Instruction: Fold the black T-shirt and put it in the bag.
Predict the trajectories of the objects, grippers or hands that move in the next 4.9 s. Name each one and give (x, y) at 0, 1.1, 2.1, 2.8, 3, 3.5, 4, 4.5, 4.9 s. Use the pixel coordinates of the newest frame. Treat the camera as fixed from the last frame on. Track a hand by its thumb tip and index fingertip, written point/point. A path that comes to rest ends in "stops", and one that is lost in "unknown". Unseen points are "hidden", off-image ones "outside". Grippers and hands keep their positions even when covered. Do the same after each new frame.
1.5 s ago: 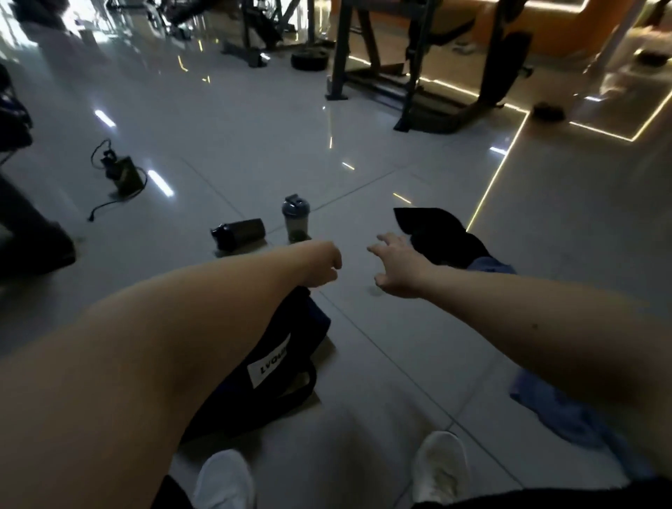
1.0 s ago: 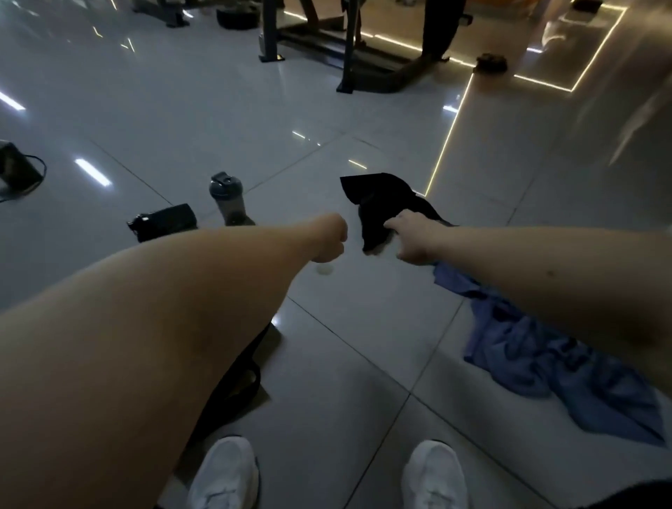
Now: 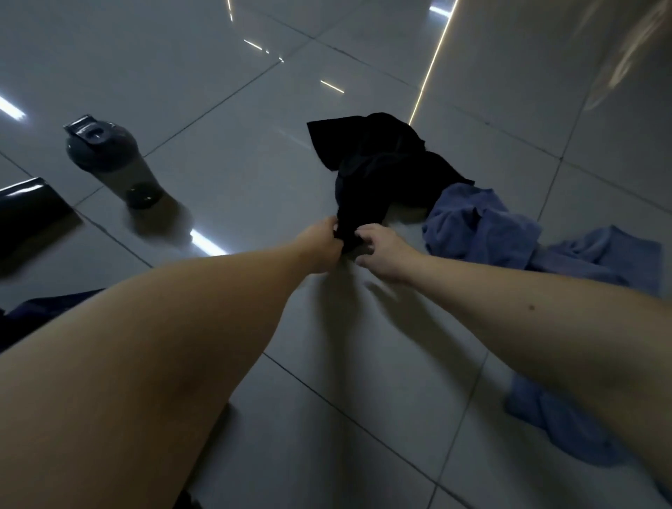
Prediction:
black T-shirt: (380, 173) (371, 406) (346, 350) (348, 387) (350, 329) (351, 370) (343, 430) (331, 389) (356, 356)
left hand: (339, 240)/(335, 228) (501, 51)/(374, 113) (216, 235)/(199, 246) (362, 248)/(354, 221) unknown
right hand: (358, 259)/(360, 232) (434, 377)/(432, 411) (609, 149)/(585, 159) (466, 322)/(435, 288) (395, 412)/(391, 326) (507, 243)/(506, 268) (414, 263)/(411, 273) (446, 395)/(451, 378) (576, 232)/(557, 236)

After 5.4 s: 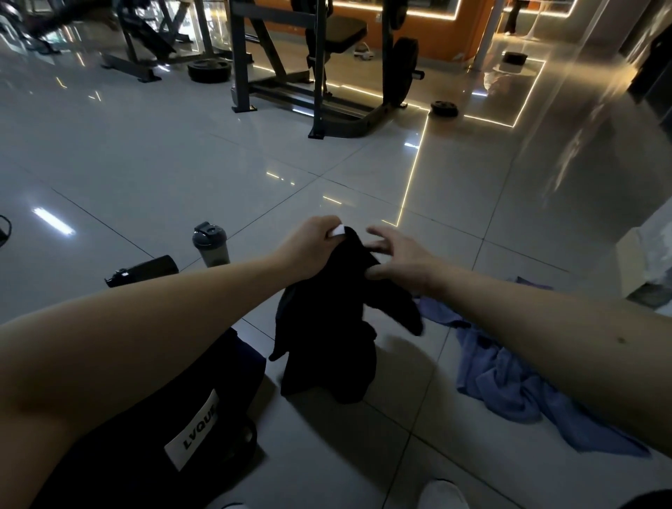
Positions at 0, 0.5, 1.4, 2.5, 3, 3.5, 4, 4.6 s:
black T-shirt: (331, 320) (332, 314) (345, 321) (359, 304) (367, 276) (389, 249) (425, 300) (405, 328)
left hand: (341, 234)/(329, 244) (332, 256)/(313, 260) (338, 247)/(342, 227) (312, 237)/(306, 228) (317, 184)/(320, 176) (307, 154)/(306, 138) (314, 128)/(308, 114) (284, 146)/(303, 156)
right hand: (365, 278)/(364, 237) (388, 233)/(383, 246) (366, 247)/(356, 246) (431, 229)/(427, 221) (467, 180)/(451, 180) (520, 106)/(506, 122) (619, 63)/(597, 87) (580, 144)/(539, 164)

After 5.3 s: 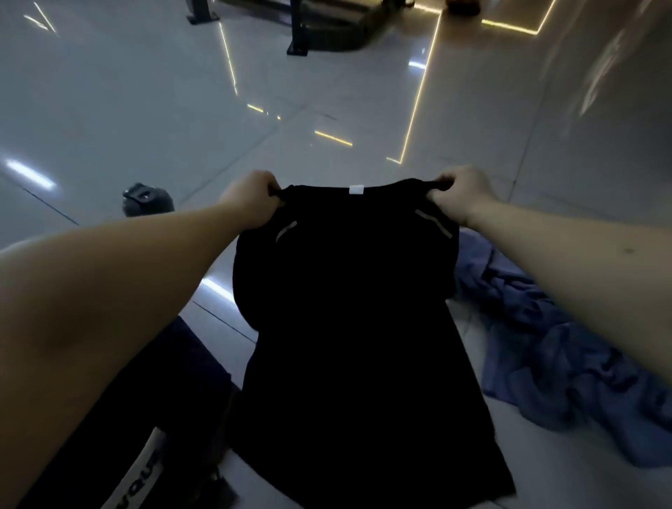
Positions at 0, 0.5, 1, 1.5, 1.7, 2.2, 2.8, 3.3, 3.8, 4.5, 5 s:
black T-shirt: (357, 341) (358, 321) (356, 326) (355, 325) (354, 325) (360, 307) (372, 387) (364, 403) (351, 364) (350, 353) (355, 349)
left hand: (278, 200)/(277, 196) (294, 193)/(294, 188) (319, 335)/(313, 329) (326, 473)/(327, 428) (325, 434)/(328, 420) (311, 376)/(308, 364) (229, 491)/(248, 497) (247, 436)/(256, 440) (262, 316)/(259, 314) (306, 288)/(313, 272) (312, 276)/(316, 259)
right hand: (429, 195)/(429, 193) (410, 203)/(408, 198) (423, 347)/(411, 333) (459, 475)/(440, 435) (460, 461)/(452, 446) (461, 388)/(468, 377) (554, 502)/(548, 481) (496, 435)/(495, 440) (442, 326)/(432, 327) (378, 292)/(377, 274) (408, 254)/(408, 261)

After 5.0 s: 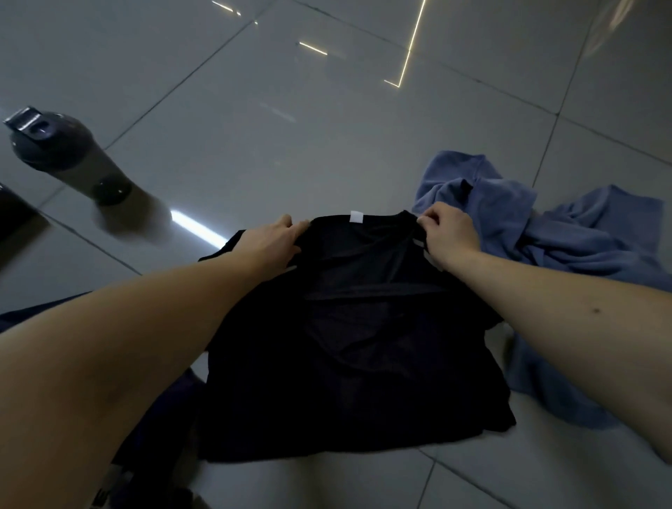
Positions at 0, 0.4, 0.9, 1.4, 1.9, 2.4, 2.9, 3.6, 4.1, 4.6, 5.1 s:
black T-shirt: (355, 336) (355, 335) (351, 341) (353, 348) (356, 319) (351, 315) (352, 315) (381, 354) (409, 349) (413, 362) (357, 364)
left hand: (299, 245)/(305, 220) (290, 216)/(287, 208) (276, 318)/(274, 293) (248, 322)/(240, 308) (216, 251)/(212, 239) (288, 351)/(279, 338) (267, 396)/(271, 385) (388, 331)/(379, 325) (458, 273)/(483, 260) (483, 284)/(487, 279) (411, 259)/(426, 265)
right hand: (425, 215)/(424, 224) (431, 217)/(431, 214) (429, 305)/(417, 278) (472, 302)/(479, 297) (476, 240)/(471, 233) (475, 310)/(491, 301) (483, 364)/(504, 362) (504, 367)/(511, 367) (507, 373)/(507, 379) (527, 381)/(529, 378) (454, 382)/(454, 361)

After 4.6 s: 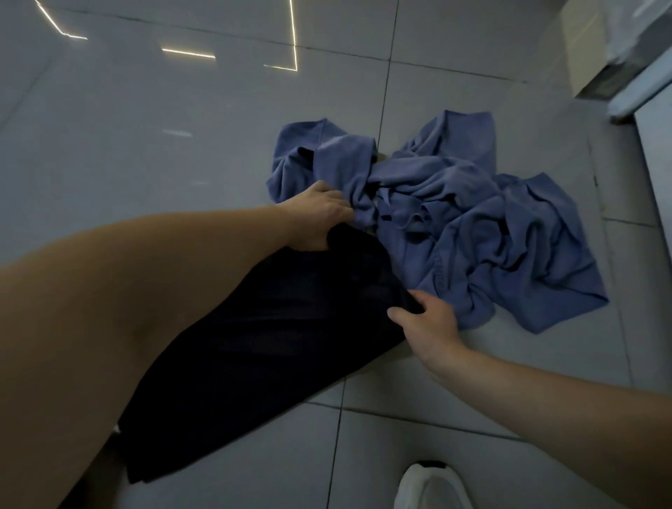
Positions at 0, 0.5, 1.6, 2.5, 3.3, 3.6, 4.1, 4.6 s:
black T-shirt: (284, 331) (203, 353) (187, 352) (232, 379) (232, 391) (232, 402) (238, 394) (243, 397)
left hand: (337, 237)/(339, 231) (238, 239)/(258, 239) (80, 337)/(105, 313) (244, 488)/(229, 437) (232, 483)/(229, 467) (164, 421)/(150, 406) (161, 404)/(136, 407) (195, 364)/(181, 374)
right hand: (391, 309)/(391, 306) (300, 335)/(283, 317) (215, 371)/(205, 358) (333, 380)/(345, 364) (350, 413)/(335, 402) (294, 402)/(277, 368) (259, 392)/(246, 362) (246, 362)/(242, 349)

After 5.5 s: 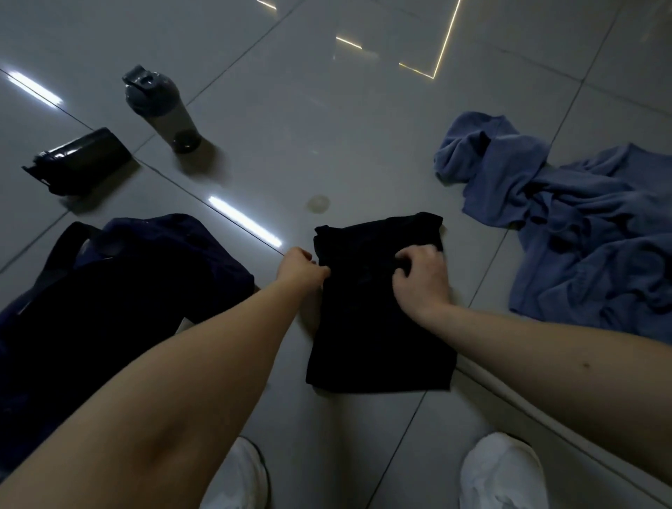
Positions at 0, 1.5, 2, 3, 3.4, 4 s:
black T-shirt: (378, 306) (385, 337) (377, 336) (249, 298) (1, 257) (50, 293)
navy duffel bag with white label: (105, 320) (105, 320) (105, 320) (105, 320) (105, 320) (98, 365)
left hand: (328, 269)/(311, 260) (353, 353)/(360, 336) (329, 320)/(301, 294) (139, 274)/(133, 247) outside (57, 317)/(31, 297)
right hand: (401, 268)/(398, 256) (418, 348)/(404, 330) (404, 317)/(394, 291) (316, 268)/(310, 274) (63, 243)/(9, 251) (136, 250)/(143, 250)

